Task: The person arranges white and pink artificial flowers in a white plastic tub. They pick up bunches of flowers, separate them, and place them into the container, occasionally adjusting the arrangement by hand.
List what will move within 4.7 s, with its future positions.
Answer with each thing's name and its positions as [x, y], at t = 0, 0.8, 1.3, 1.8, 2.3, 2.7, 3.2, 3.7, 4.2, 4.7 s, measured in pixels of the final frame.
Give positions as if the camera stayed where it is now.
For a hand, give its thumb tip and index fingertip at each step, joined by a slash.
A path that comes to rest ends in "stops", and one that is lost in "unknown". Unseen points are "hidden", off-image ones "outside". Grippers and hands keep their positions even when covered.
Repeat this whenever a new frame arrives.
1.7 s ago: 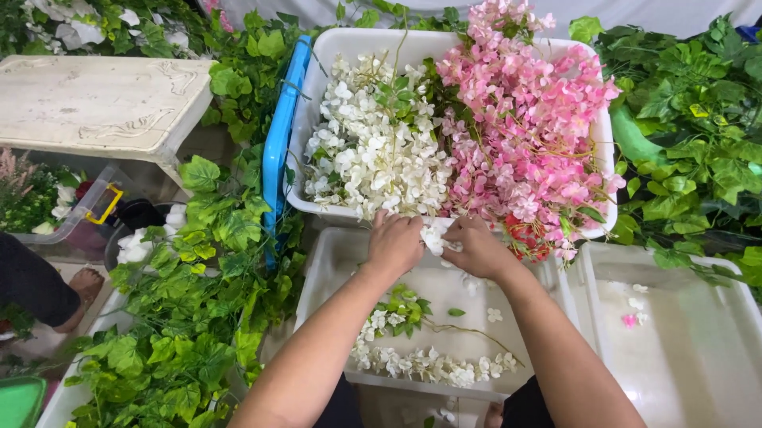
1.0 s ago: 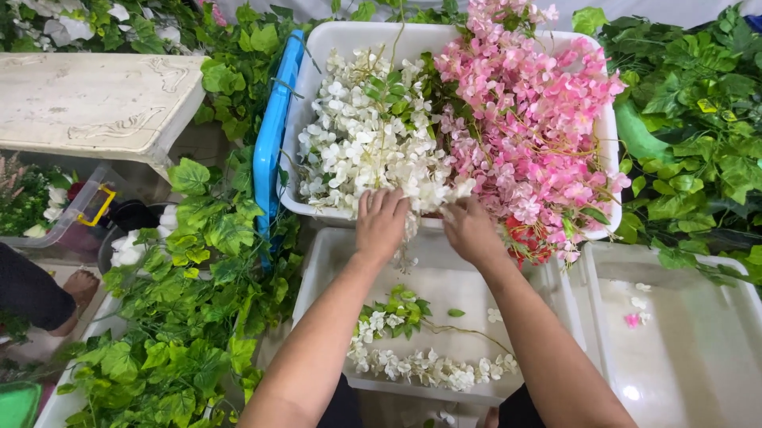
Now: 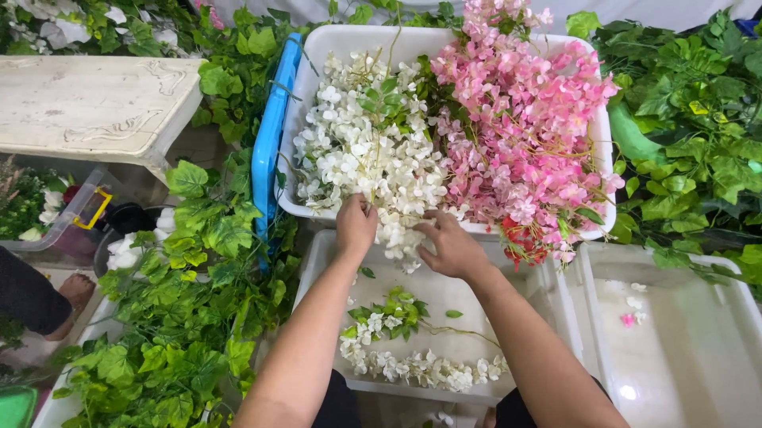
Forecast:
white flower garland with leaves: [402, 228] [413, 205] [425, 213] [418, 209] [425, 197] [419, 205] [406, 219] [410, 210] [404, 210] [425, 208]
left hand: [376, 208]/[368, 203] [407, 206]/[398, 210] [428, 227]/[423, 213] [417, 215]/[404, 199] [444, 253]/[440, 225] [423, 223]/[417, 206] [367, 196]/[364, 199] [407, 197]/[399, 221] [414, 218]/[392, 224] [461, 261]/[439, 237]
right hand: [419, 249]/[415, 228] [428, 215]/[429, 219] [449, 205]/[436, 211] [410, 250]/[412, 262] [437, 210]/[434, 213] [438, 216]/[428, 228] [438, 228]/[442, 246] [433, 234]/[433, 228] [414, 252]/[422, 254] [444, 224]/[439, 233]

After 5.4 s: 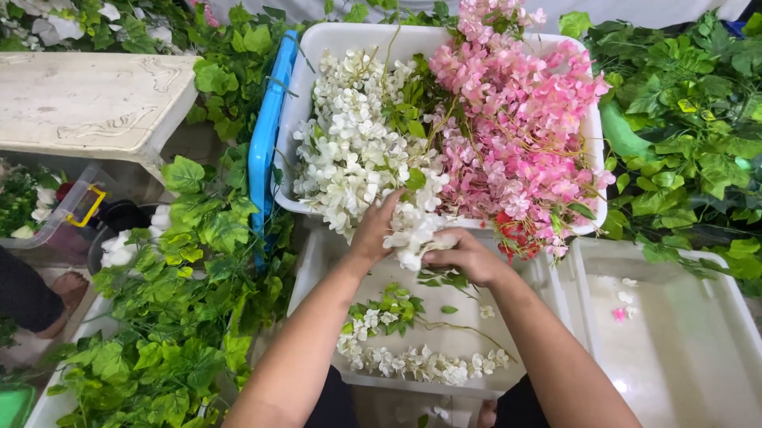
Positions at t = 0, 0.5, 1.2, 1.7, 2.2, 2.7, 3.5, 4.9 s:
white flower garland with leaves: [417, 238] [470, 213] [435, 213] [428, 221] [445, 205] [467, 235] [422, 232] [491, 222]
left hand: [398, 250]/[405, 185] [403, 216]/[403, 194] [430, 214]/[433, 234] [440, 276]/[430, 270] [395, 232]/[397, 194] [394, 240]/[392, 206] [401, 244]/[398, 224] [375, 240]/[375, 210]
right hand: [420, 255]/[424, 256] [518, 210]/[495, 200] [424, 249]/[420, 217] [433, 242]/[425, 233] [454, 214]/[461, 205] [457, 244]/[445, 233] [405, 264]/[409, 249] [491, 267]/[474, 241]

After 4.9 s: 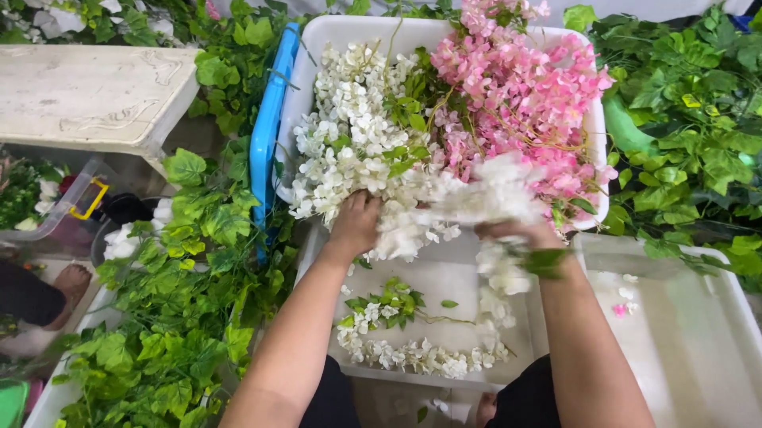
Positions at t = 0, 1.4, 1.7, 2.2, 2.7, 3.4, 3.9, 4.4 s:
white flower garland with leaves: [494, 214] [419, 282] [431, 286] [420, 295] stops
left hand: [377, 233]/[378, 203] [388, 217]/[389, 187] [379, 213]/[377, 187] [369, 190]/[363, 190] [341, 236]/[326, 232] [373, 185]/[367, 193] [399, 221]/[396, 222] [363, 172]/[365, 170]
right hand: [493, 260]/[476, 233] [423, 222]/[428, 217] [437, 233]/[435, 238] [431, 254]/[435, 249] [399, 249]/[405, 247] [393, 224]/[392, 227] [418, 198]/[416, 197] [384, 223]/[390, 197]

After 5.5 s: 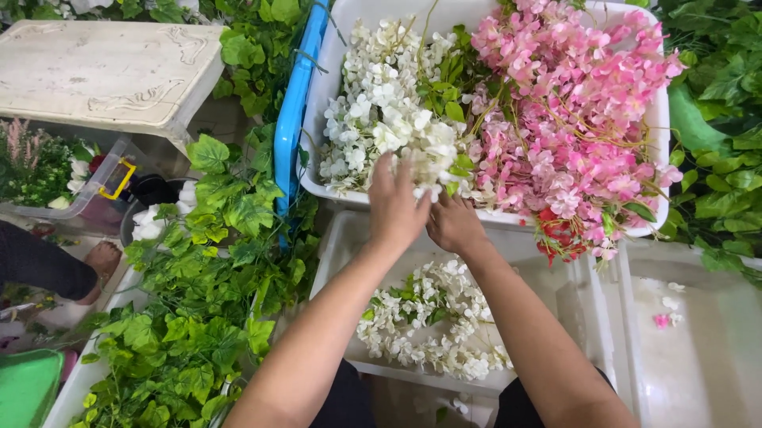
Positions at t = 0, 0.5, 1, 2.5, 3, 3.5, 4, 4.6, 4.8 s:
white flower garland with leaves: [443, 291] [443, 291] [443, 291] [454, 297] [457, 298] [453, 297] [460, 274] [428, 249] [426, 233]
white flower garland with leaves: [405, 346] [405, 346] [405, 346] [405, 346] [405, 346] [405, 346] [405, 346] [446, 347] [446, 335]
bunch of white artificial flowers: [387, 117] [399, 106] [393, 98] [410, 159] stops
left hand: [424, 188]/[407, 155] [417, 170]/[421, 150] [415, 179]/[417, 167] [463, 298]/[461, 282] [457, 315]/[453, 307] [451, 304]/[448, 297] [451, 290]/[453, 290] [416, 248]/[425, 249] [426, 230]/[434, 234]
right hand: [423, 220]/[428, 205] [437, 193]/[435, 172] [414, 190]/[428, 201] [467, 305]/[469, 297] [490, 327]/[493, 321] [488, 320]/[493, 321] [511, 288]/[509, 287] [573, 288]/[567, 281] [571, 284]/[560, 275]

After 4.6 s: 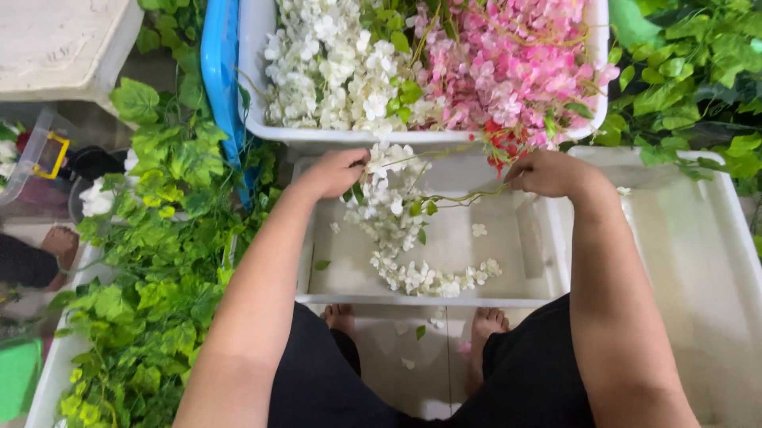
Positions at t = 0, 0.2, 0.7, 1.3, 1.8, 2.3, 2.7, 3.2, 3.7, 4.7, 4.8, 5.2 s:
white flower garland with leaves: [387, 184] [383, 167] [389, 165] [415, 172] [413, 192] [411, 177] [443, 180] [421, 203] [401, 210] [397, 148] [397, 140] [397, 150]
white flower garland with leaves: [402, 259] [398, 242] [379, 268] stops
left hand: [361, 168]/[371, 169] [369, 149]/[378, 153] [382, 134]/[387, 133] [405, 144]/[395, 128] [404, 149]/[398, 139] [380, 126]/[372, 140] [422, 162]/[390, 120] [438, 164]/[397, 104] [426, 164]/[427, 161] [393, 143]/[381, 104] [382, 131]/[369, 105] [383, 115]/[390, 110]
right hand: [510, 185]/[506, 182] [505, 179]/[498, 175] [456, 165]/[461, 134] [491, 112]/[487, 132] [499, 102]/[476, 116] [517, 118]/[522, 132] [486, 111]/[471, 125] [461, 125]/[450, 121] [477, 112]/[470, 109] [462, 149]/[461, 119] [457, 148]/[460, 117] [393, 201]/[426, 132]

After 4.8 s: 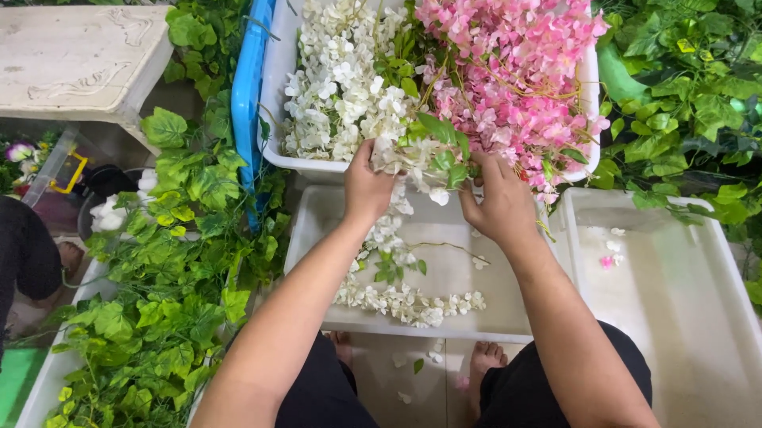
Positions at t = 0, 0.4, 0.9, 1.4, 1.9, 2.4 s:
white flower garland with leaves: [411, 176] [411, 185] [396, 176] [422, 166] [434, 217] [423, 227]
left hand: [397, 168]/[387, 143] [401, 154]/[407, 150] [363, 156]/[373, 146] [394, 166]/[352, 102] [423, 225]/[437, 200] [390, 232]/[408, 213]
right hand: [467, 187]/[470, 159] [405, 232]/[438, 171] [430, 216]/[437, 187] [468, 193]/[472, 189] [453, 224]/[444, 217] [463, 233]/[462, 225]

